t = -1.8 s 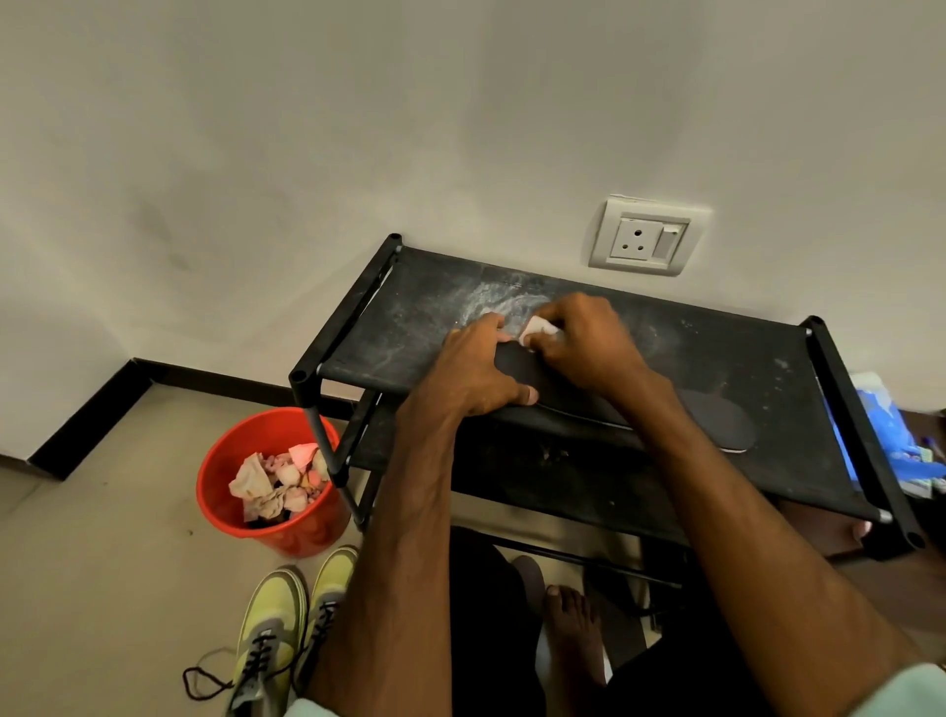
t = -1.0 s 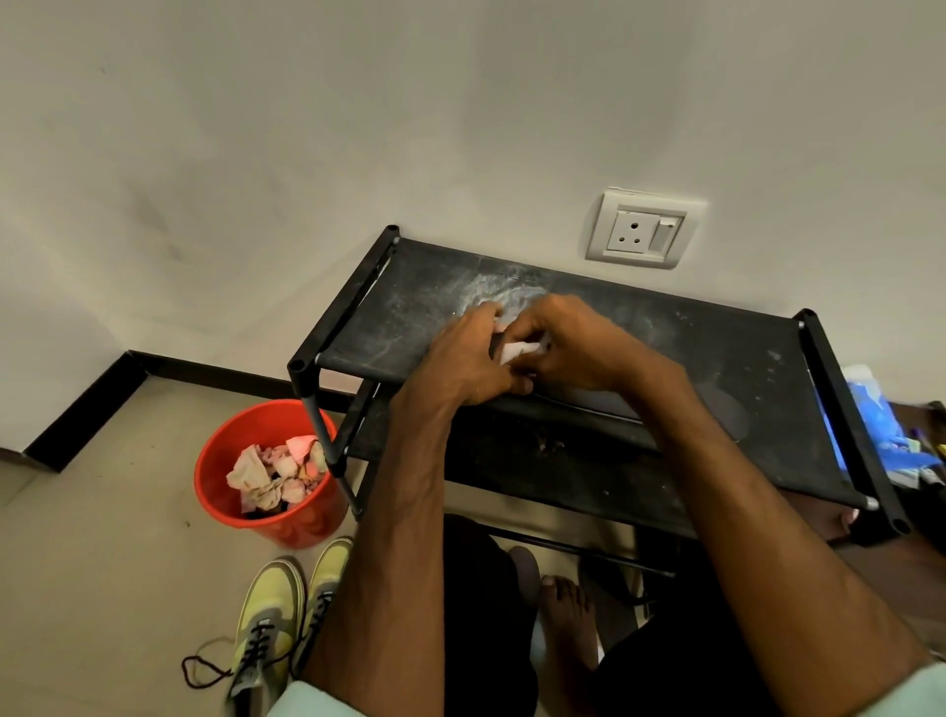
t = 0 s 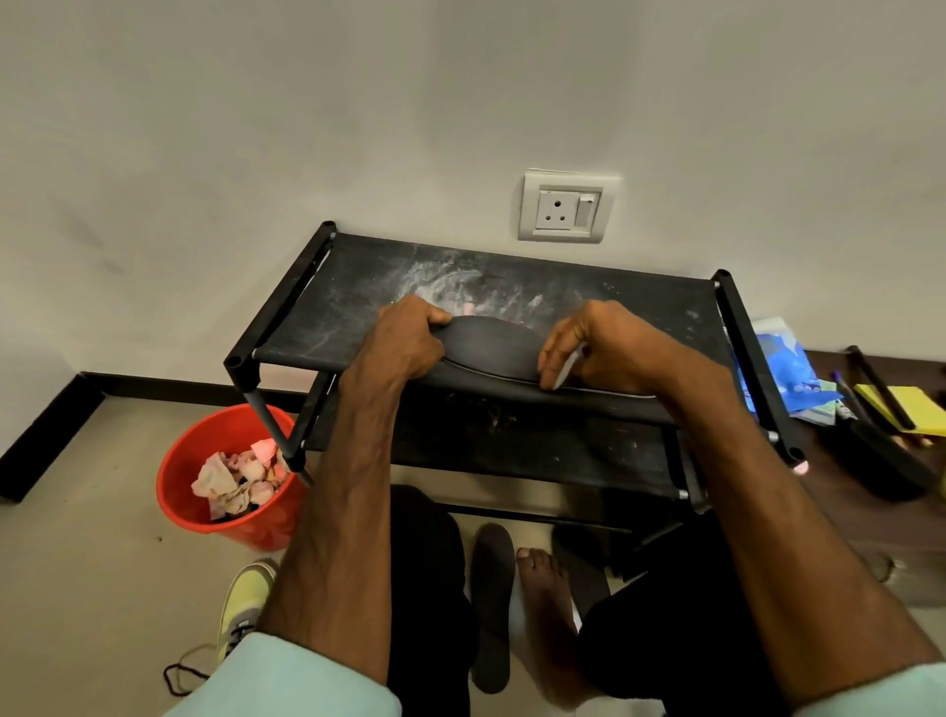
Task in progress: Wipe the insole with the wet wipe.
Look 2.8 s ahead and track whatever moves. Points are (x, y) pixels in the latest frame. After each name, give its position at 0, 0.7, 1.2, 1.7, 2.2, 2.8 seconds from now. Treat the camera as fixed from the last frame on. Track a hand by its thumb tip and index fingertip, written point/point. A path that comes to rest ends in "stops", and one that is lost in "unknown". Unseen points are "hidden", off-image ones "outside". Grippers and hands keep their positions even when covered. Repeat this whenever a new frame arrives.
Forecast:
black shoe insole: (535, 358) (539, 352) (551, 340) (537, 266) (523, 271) (520, 254)
white wet wipe: (568, 365) (601, 352) (606, 336) (605, 295) (591, 307) (583, 369)
left hand: (419, 348)/(445, 316) (431, 329)/(423, 319) (472, 313)/(481, 341) (547, 316)/(540, 340) (519, 324)/(525, 326) (480, 349)/(485, 359)
right hand: (572, 381)/(549, 387) (594, 364)/(587, 353) (594, 345)/(591, 332) (593, 296)/(597, 282) (577, 307)/(586, 297) (567, 374)/(577, 347)

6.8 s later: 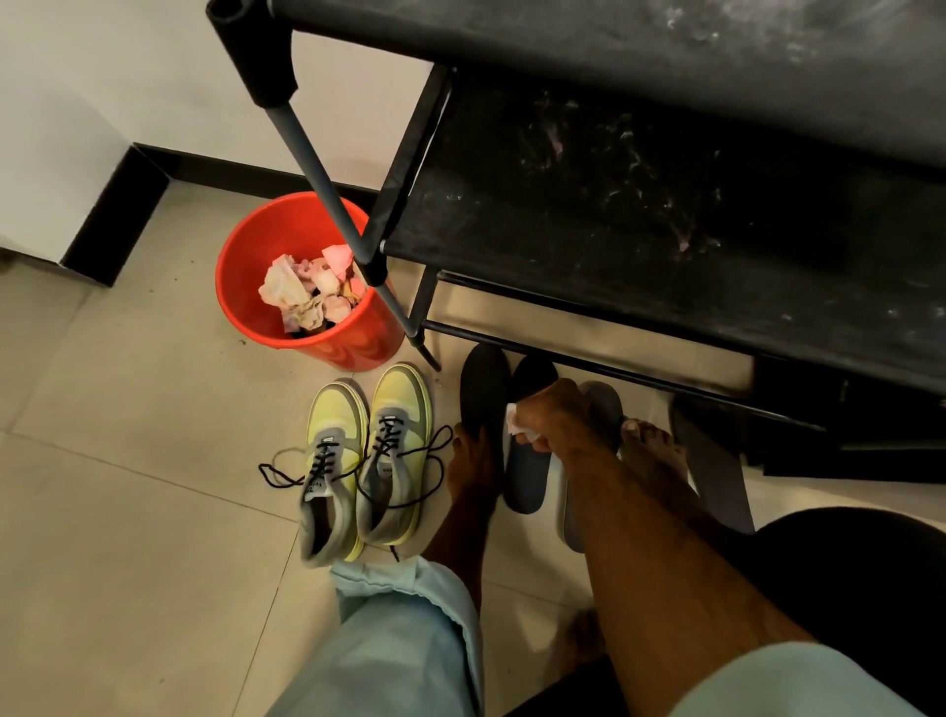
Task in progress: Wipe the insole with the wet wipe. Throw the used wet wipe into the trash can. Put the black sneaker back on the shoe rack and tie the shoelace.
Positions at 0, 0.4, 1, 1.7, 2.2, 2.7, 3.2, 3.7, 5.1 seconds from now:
black shoe insole: (483, 411) (483, 412) (474, 442) (474, 442) (474, 442) (474, 442) (474, 442) (474, 442) hidden
white wet wipe: hidden (514, 420) (488, 396) (330, 341) (311, 272) hidden hidden hidden hidden
left hand: (498, 468)/(481, 426) (498, 476)/(481, 429) (459, 373)/(467, 389) (325, 342)/(333, 337) (307, 288)/(303, 281) (342, 310)/(353, 301) (313, 299)/(323, 291) (366, 373)/(379, 359) unknown

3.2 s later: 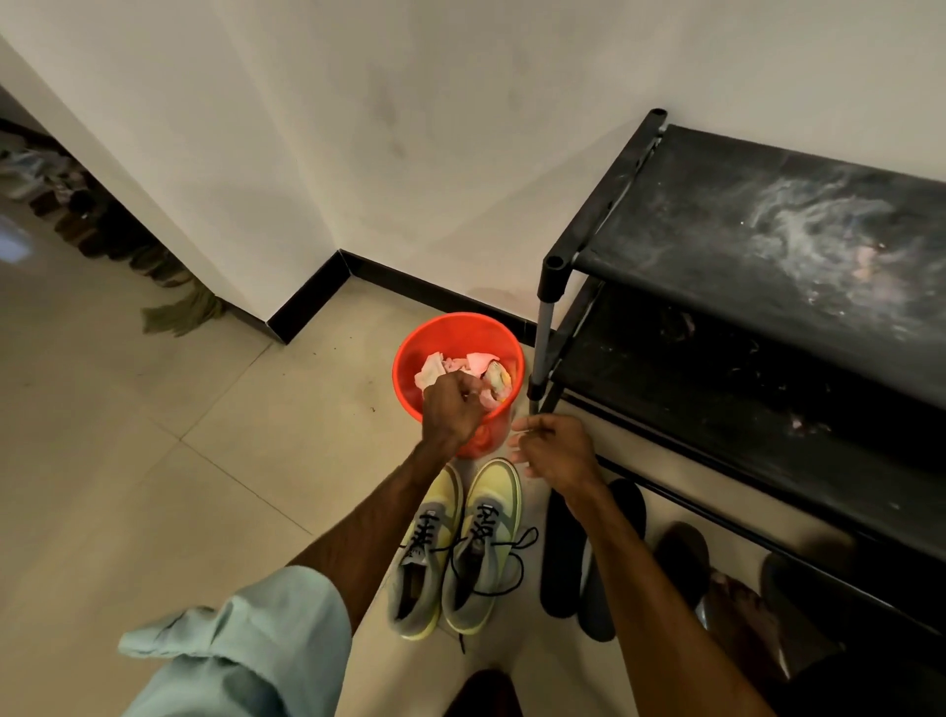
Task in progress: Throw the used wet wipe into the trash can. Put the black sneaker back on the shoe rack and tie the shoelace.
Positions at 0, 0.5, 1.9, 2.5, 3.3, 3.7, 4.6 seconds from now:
left hand: (471, 396)/(480, 392) (524, 466)/(536, 458) outside outside outside outside outside
right hand: (526, 443)/(515, 432) (551, 501)/(537, 502) outside outside outside outside outside

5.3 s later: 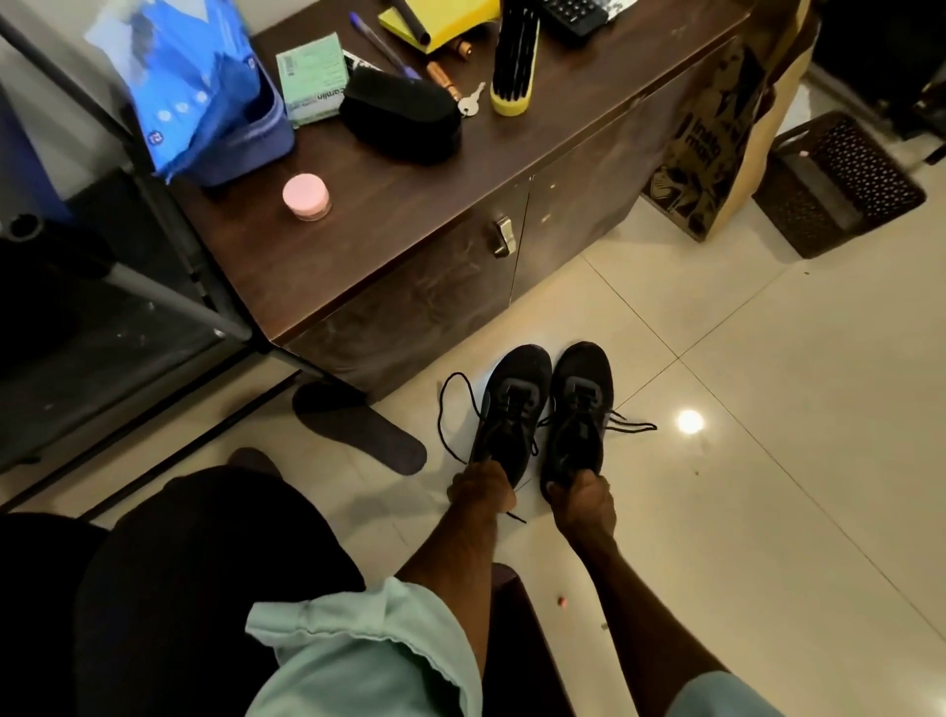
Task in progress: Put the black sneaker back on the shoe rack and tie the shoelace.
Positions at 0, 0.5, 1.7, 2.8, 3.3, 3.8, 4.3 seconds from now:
black sneaker: (511, 417) (511, 423) (517, 448) hidden outside outside outside
black sneaker: (578, 417) (572, 429) (580, 548) hidden hidden hidden outside
left hand: (509, 496)/(486, 467) (505, 506)/(490, 468) (551, 486)/(500, 417) unknown
right hand: (552, 484)/(576, 489) (549, 479)/(574, 472) (571, 518)/(599, 502) unknown

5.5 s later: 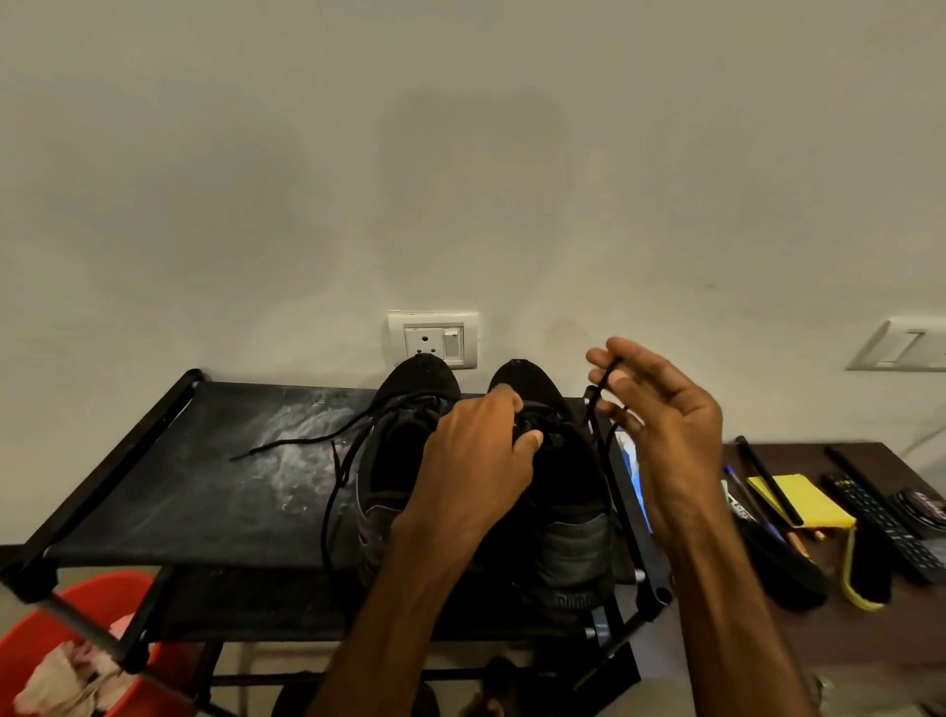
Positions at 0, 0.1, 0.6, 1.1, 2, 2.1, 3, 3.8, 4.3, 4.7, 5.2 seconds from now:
black sneaker: (556, 480) (557, 481) (566, 497) (555, 487) (556, 487) (556, 486) (557, 481) (557, 479) (561, 486) stops
left hand: (542, 423)/(522, 399) (545, 428)/(516, 408) (571, 333)/(597, 345) (537, 409)/(545, 403) (497, 459)/(518, 409) (495, 447)/(516, 408) (523, 430)/(519, 415) (516, 429)/(521, 429) (524, 433)/(524, 409) (531, 435)/(537, 409) (526, 432)/(557, 400)
right hand: (614, 380)/(614, 347) (651, 356)/(652, 322) (550, 393)/(536, 391) (635, 516)/(621, 516) (599, 423)/(590, 408) (569, 441)/(572, 416) (573, 450)/(565, 431) (594, 447)/(574, 414) (582, 449)/(555, 412) (580, 452)/(548, 424) (589, 444)/(554, 410)

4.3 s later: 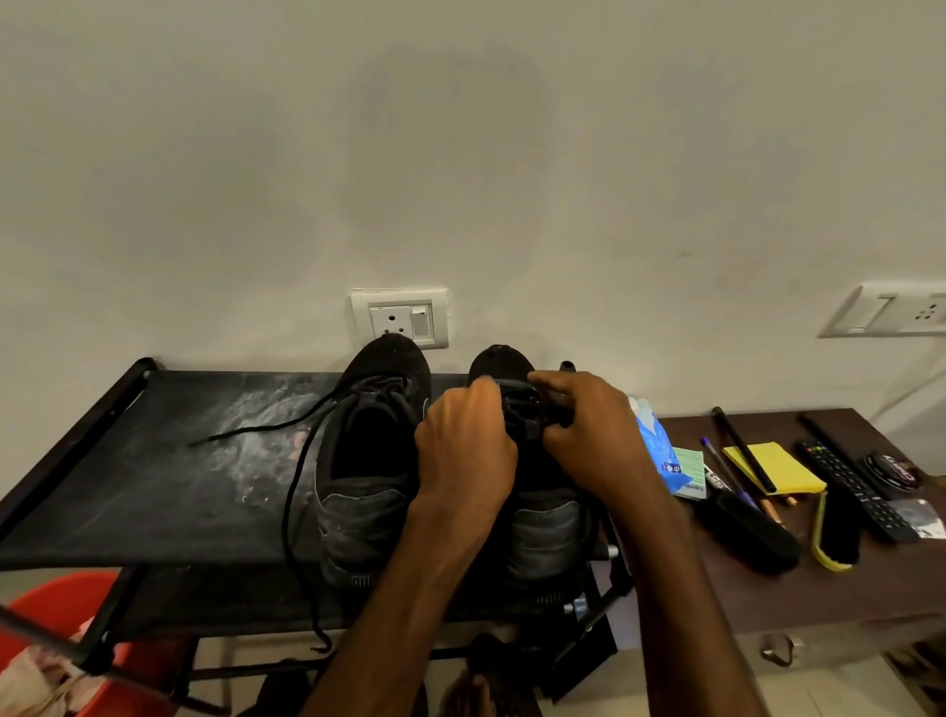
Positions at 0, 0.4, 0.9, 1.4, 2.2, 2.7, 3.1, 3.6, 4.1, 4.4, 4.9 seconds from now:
left hand: (492, 412)/(492, 388) (501, 414)/(507, 387) (495, 411)/(527, 376) (493, 410)/(522, 387) (490, 388)/(493, 416) (483, 404)/(500, 414) (465, 412)/(471, 432) (495, 392)/(505, 398) (502, 388)/(510, 396) (494, 400)/(517, 398) (502, 398)/(518, 401)
right hand: (553, 426)/(525, 389) (552, 429)/(519, 401) (560, 420)/(525, 387) (555, 426)/(535, 391) (578, 399)/(564, 406) (576, 410)/(564, 411) (594, 402)/(572, 409) (569, 390)/(557, 383) (552, 394)/(537, 406) (558, 407)/(540, 400) (543, 412)/(528, 415)

